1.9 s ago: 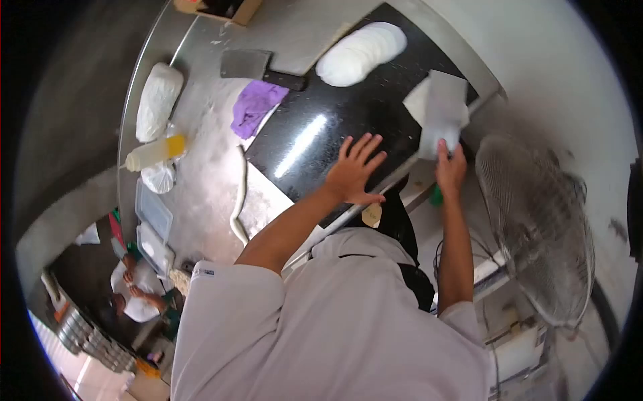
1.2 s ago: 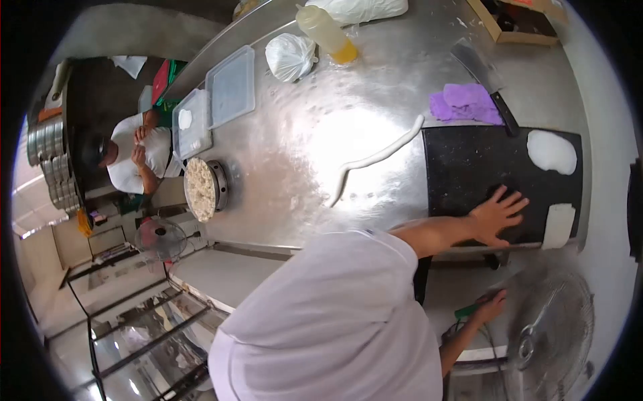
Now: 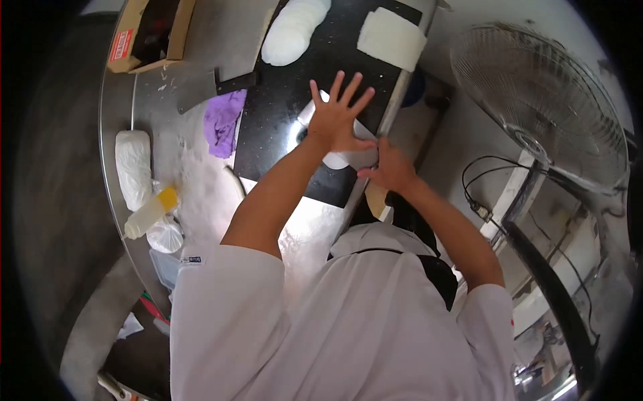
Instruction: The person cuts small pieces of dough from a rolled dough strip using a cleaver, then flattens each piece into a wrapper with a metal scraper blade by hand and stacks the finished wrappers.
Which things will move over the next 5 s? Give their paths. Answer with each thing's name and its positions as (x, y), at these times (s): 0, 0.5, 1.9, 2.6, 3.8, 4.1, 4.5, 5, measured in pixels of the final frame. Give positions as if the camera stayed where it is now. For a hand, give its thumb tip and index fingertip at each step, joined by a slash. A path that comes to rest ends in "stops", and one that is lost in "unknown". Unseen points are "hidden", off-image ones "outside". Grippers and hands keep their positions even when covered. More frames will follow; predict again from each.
green-handled cleaver: (352, 140) (363, 134) (359, 108) (365, 111) (375, 132) (373, 108) (377, 100) (382, 99)
stack of overlapping white wrappers: (294, 29) (294, 29) (294, 29) (294, 29) (294, 29) (294, 29) (300, 25) (307, 33)
white dough piece: (336, 160) (336, 160) (336, 160) (336, 160) (306, 61) (277, 51) hidden hidden
left hand: (371, 146)/(371, 91) (383, 140)/(381, 84) (382, 104)/(359, 48) (374, 106)/(385, 56) (301, 66)/(296, 52) (266, 36)/(248, 14) (303, 10)/outside (298, 11)/outside
right hand: (362, 174)/(381, 143) (371, 170)/(386, 138) (379, 139)/(387, 103) (372, 134)/(384, 106) (390, 167)/(393, 151) (399, 139)/(397, 124) (403, 129)/(401, 115) (406, 130)/(404, 119)

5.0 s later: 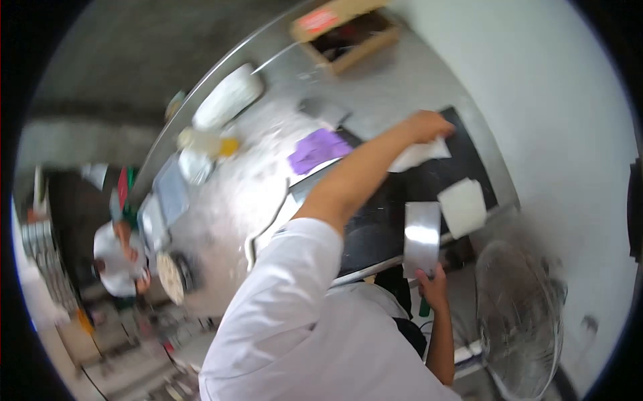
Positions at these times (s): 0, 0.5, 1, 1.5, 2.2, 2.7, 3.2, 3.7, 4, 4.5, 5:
green-handled cleaver: (422, 241) (398, 225) (324, 223) (292, 258) (249, 261) (402, 300) (474, 226) (461, 221) (434, 271) (356, 258) (364, 250)
stack of overlapping white wrappers: (422, 151) (308, 146) (156, 161) (168, 185) stops
white dough piece: hidden hidden hidden hidden (232, 259) (352, 246) (355, 247) stops
left hand: (433, 138)/(444, 134) (219, 169)/(211, 150) (117, 186)/(105, 182) (244, 277)/(241, 270) (234, 262)/(231, 259) (352, 243)/(358, 236) (394, 257)/(397, 215) (392, 266)/(396, 225) (402, 222)/(397, 195) (372, 265)/(386, 233) (378, 257)/(402, 225)
right hand: (418, 272)/(423, 264) (392, 252)/(400, 247) (321, 248)/(332, 241) (295, 273)/(302, 262) (263, 278)/(268, 270) (381, 317)/(391, 313) (457, 249)/(452, 246) (453, 237)/(451, 244) (420, 286)/(417, 291) (352, 278)/(372, 271) (349, 277)/(376, 263)

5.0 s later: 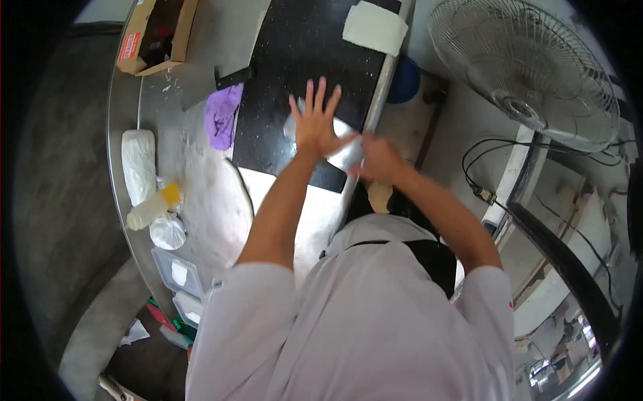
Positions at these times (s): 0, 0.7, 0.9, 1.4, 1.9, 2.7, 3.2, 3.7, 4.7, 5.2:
green-handled cleaver: (337, 140) (353, 121) (345, 126) (350, 131) (353, 113) (348, 116) (356, 110) (355, 121) (349, 126) (326, 129)
white dough piece: (332, 144) (332, 144) (332, 144) (332, 144) (332, 144) (332, 144) (332, 144) (333, 141) (317, 8) (307, 7)
left hand: (355, 135)/(340, 87) (375, 123)/(366, 74) (364, 121)/(355, 74) (365, 131)/(353, 80) (373, 110)/(352, 59) (365, 117)/(373, 69) (371, 107)/(369, 55) (331, 137)/(356, 123) (308, 5)/(303, 2) (236, 186)/(230, 182)
right hand: (350, 175)/(361, 141) (361, 157)/(375, 127) (358, 159)/(368, 125) (366, 161)/(372, 129) (373, 141)/(377, 108) (354, 151)/(373, 118) (368, 141)/(381, 113) (361, 156)/(367, 133) (383, 145)/(383, 129) (363, 144)/(357, 129)

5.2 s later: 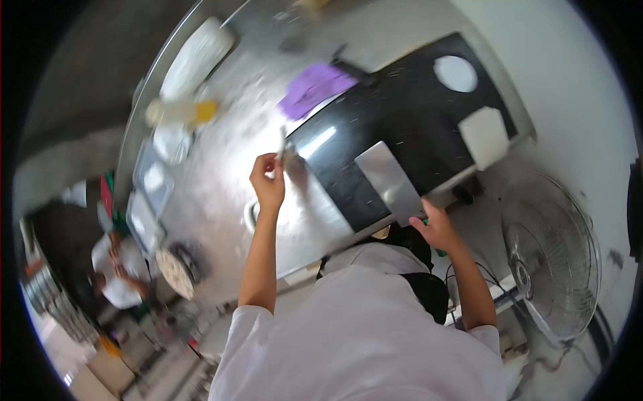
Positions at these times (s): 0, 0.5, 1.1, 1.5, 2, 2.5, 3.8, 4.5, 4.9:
green-handled cleaver: (391, 184) (261, 226) (274, 224) (451, 234) (502, 171) (484, 156) (392, 201) (420, 188) (415, 191)
white dough piece: hidden (234, 243) (227, 233) (383, 204) hidden hidden hidden (408, 209) (408, 209)
left hand: (278, 163)/(275, 155) (250, 234)/(244, 230) (237, 224)/(237, 224) (381, 191)/(394, 182) (427, 196)/(423, 153) (430, 195)/(428, 161) (406, 212)/(434, 175) (433, 197)/(459, 161) (431, 202)/(451, 159)
right hand: (409, 220)/(412, 203) (285, 242)/(286, 230) (300, 243)/(305, 234) (434, 261)/(444, 254) (489, 194)/(482, 192) (482, 171)/(478, 181) (378, 232)/(403, 216) (407, 217)/(433, 201) (404, 226)/(428, 203)

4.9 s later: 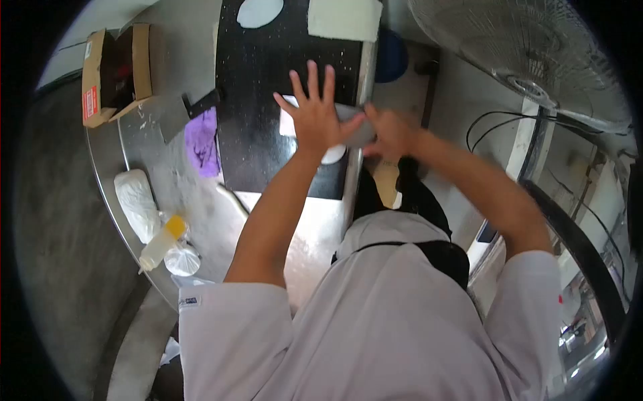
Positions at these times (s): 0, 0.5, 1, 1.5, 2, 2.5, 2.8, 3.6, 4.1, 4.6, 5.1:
green-handled cleaver: (340, 122) (335, 108) (333, 104) (342, 118) (330, 114) (336, 75) (340, 110) (338, 147) (333, 114) (326, 119) (266, 239)
long rolled dough strip: (232, 199) (232, 199) (232, 199) (232, 199) (232, 199) (232, 199) (232, 199) (232, 199) (232, 199) (232, 199) (244, 243)
white dough piece: (333, 152) (333, 152) (333, 152) (333, 152) (333, 152) (333, 152) (324, 157) (318, 140) (265, 13) (257, 16) (257, 16)
left hand: (363, 115)/(328, 67) (356, 94)/(310, 52) (355, 92)/(307, 50) (364, 107)/(329, 59) (349, 109)/(336, 59) (344, 67)/(318, 20) (319, 143)/(341, 124) (305, 138)/(310, 127) (265, 13)/(259, 8) (221, 166)/(215, 166) (270, 276)/(258, 273)
right hand: (366, 156)/(369, 115) (367, 134)/(361, 92) (368, 129)/(360, 87) (371, 140)/(365, 104) (348, 144)/(357, 109) (352, 86)/(355, 63) (360, 145)/(360, 121) (365, 154)/(355, 132) (372, 120)/(368, 100) (369, 133)/(363, 116) (291, 238)/(281, 225)

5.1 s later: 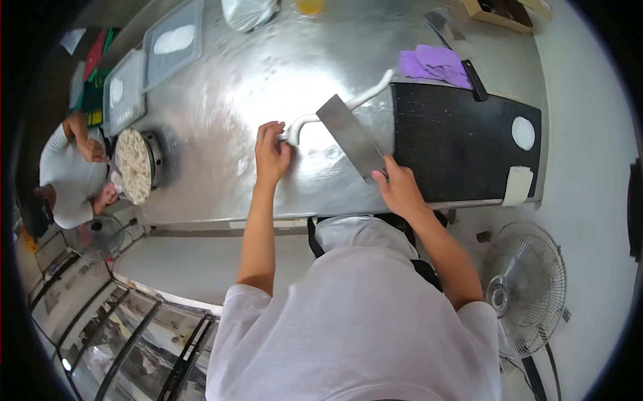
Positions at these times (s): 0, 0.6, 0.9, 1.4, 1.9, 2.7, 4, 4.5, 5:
green-handled cleaver: (354, 138) (307, 140) (402, 148) (479, 233) (512, 194) (455, 262) (468, 182) (466, 190) (461, 191)
long rolled dough strip: (340, 108) (341, 108) (365, 98) stops
white dough piece: hidden (281, 139) (347, 148) (455, 196) hidden hidden (457, 194) stops
left hand: (278, 142)/(281, 125) (289, 138)/(283, 133) (347, 142)/(344, 137) (445, 178)/(462, 168) (464, 213)/(478, 178) (483, 203)/(495, 174) (470, 197)/(504, 183) (466, 205)/(500, 194) (464, 207)/(495, 184)
right hand: (375, 173)/(380, 158) (333, 160)/(334, 155) (402, 189)/(413, 188) (462, 252)/(459, 249) (506, 206)/(501, 206) (445, 268)/(433, 273) (440, 203)/(458, 199) (448, 209)/(463, 206) (446, 220)/(465, 207)

